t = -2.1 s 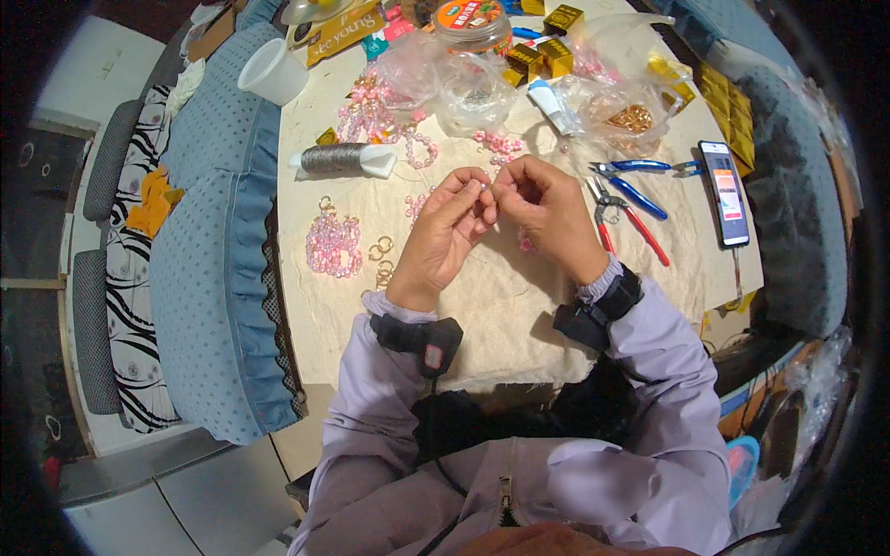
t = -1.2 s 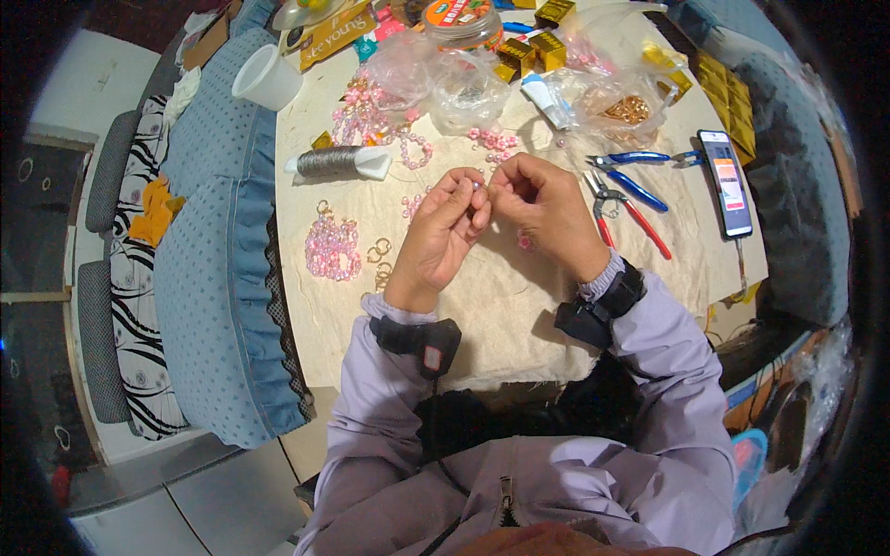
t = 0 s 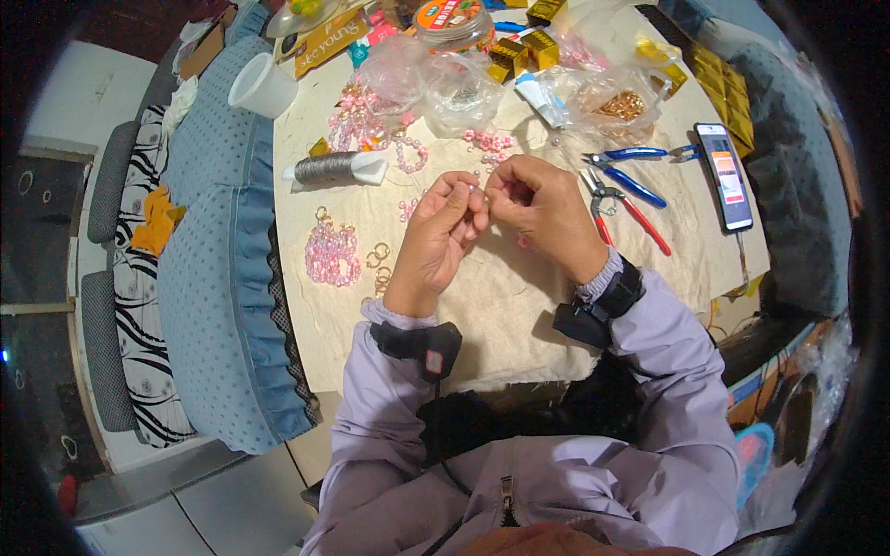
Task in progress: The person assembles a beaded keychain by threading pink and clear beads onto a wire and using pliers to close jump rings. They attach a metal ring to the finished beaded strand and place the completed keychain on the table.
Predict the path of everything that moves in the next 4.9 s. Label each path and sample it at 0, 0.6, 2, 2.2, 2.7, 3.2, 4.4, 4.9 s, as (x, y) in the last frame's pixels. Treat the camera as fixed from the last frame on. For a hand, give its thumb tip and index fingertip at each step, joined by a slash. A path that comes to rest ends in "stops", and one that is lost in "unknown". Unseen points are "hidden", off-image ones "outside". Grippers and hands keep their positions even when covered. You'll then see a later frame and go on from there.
pink and clear beaded wire strand: (524, 240) (524, 241) (523, 237) (523, 236) (519, 237) (516, 245) (513, 238) (507, 235)
left hand: (460, 182)/(473, 182) (459, 183)/(472, 182) (471, 183)/(474, 182) (479, 187)/(482, 180) (478, 188)/(478, 183) (473, 189)/(468, 190) (454, 106)/(455, 105) (438, 92)/(439, 95)
right hand: (493, 201)/(500, 192) (494, 198)/(501, 190) (493, 190)/(490, 189) (492, 184)/(492, 171) (491, 185)/(490, 173) (487, 197)/(481, 194) (490, 186)/(488, 189) (481, 177)/(483, 180)

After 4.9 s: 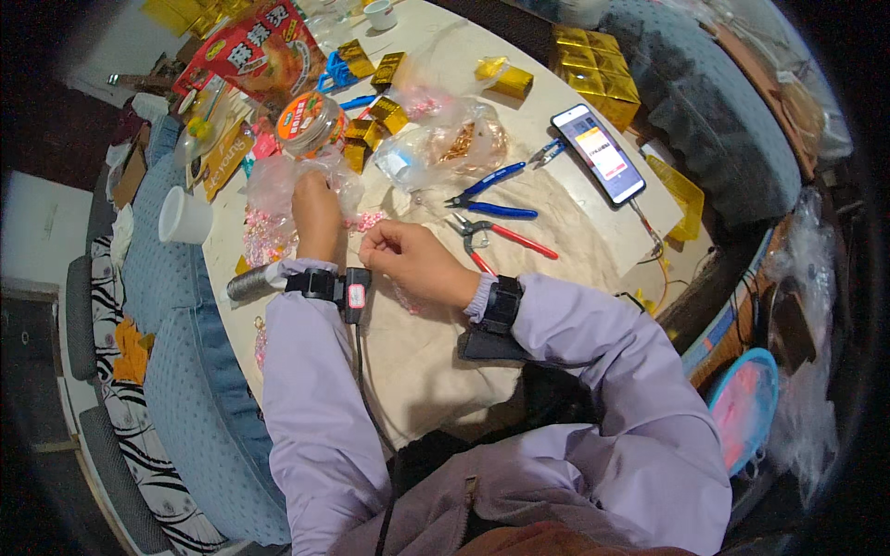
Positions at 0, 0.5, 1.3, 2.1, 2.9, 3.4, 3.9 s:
left hand: (321, 185)/(323, 187) (321, 184)/(322, 187) (318, 188)/(320, 192) (340, 266)/(342, 262) (348, 265)/(351, 264) (347, 265)/(350, 263) (350, 262)/(355, 256)

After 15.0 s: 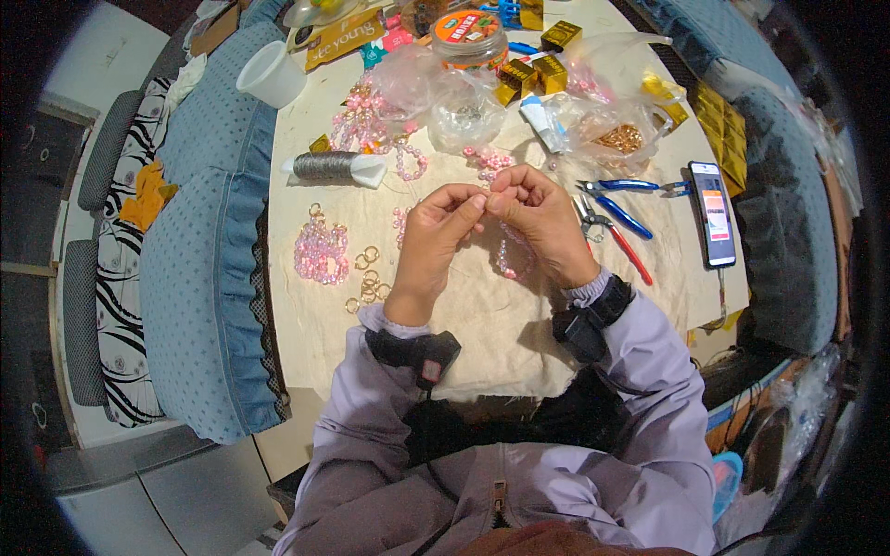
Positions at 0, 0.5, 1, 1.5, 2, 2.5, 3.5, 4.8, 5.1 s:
pink and clear beaded wire strand: (506, 253) (505, 259) (505, 260) (490, 254) (487, 258) (485, 253) (491, 254) (481, 254) (482, 254)
left hand: (479, 200)/(484, 195) (480, 211)/(489, 206) (490, 213)/(499, 211) (487, 213)/(495, 213) (492, 212)/(498, 218) (490, 206)/(503, 211) (483, 200)/(484, 201) (453, 186)/(448, 180) (473, 183)/(462, 166)
right hand: (491, 196)/(494, 186) (491, 197)/(488, 195) (497, 193)/(491, 197) (508, 173)/(495, 180) (506, 189)/(495, 193) (513, 175)/(504, 177) (509, 189)/(507, 190) (493, 193)/(492, 195) (488, 196)/(490, 200)

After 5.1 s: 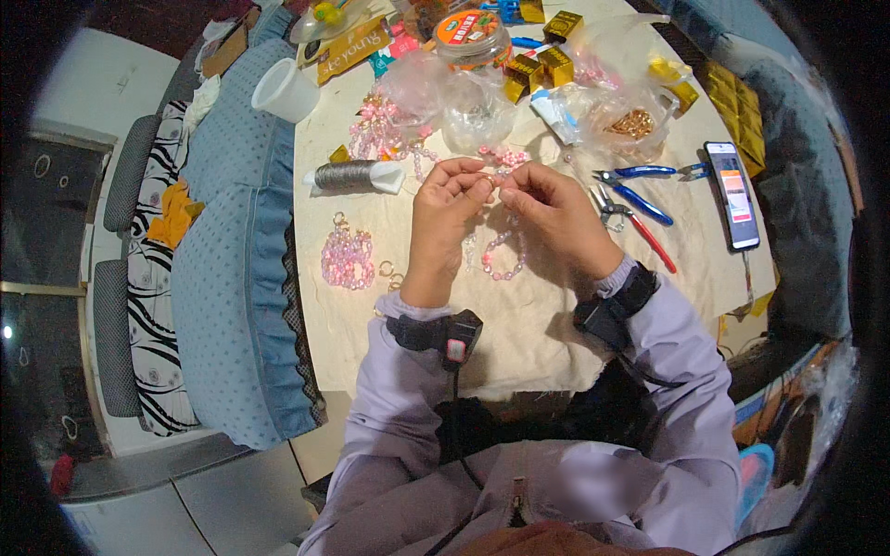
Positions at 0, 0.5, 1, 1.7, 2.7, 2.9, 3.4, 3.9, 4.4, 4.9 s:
pink and clear beaded wire strand: (503, 252) (504, 251) (507, 249) (508, 248) (503, 252) (496, 247) (495, 236) (485, 241) (485, 247) (484, 250)
left hand: (489, 182)/(478, 166) (490, 187)/(478, 170) (504, 194)/(489, 172) (503, 193)/(506, 184) (505, 188)/(510, 185) (507, 189)/(513, 188) (506, 194)/(506, 188) (504, 198)/(504, 191) (513, 203)/(514, 202) (507, 200)/(512, 202)
right hand: (504, 193)/(508, 197) (506, 193)/(508, 197) (514, 184)/(514, 182) (514, 186)/(508, 173) (516, 184)/(515, 178) (521, 180)/(518, 172) (533, 166)/(533, 162) (528, 173)/(531, 168) (525, 174)/(521, 165) (520, 177)/(512, 176)

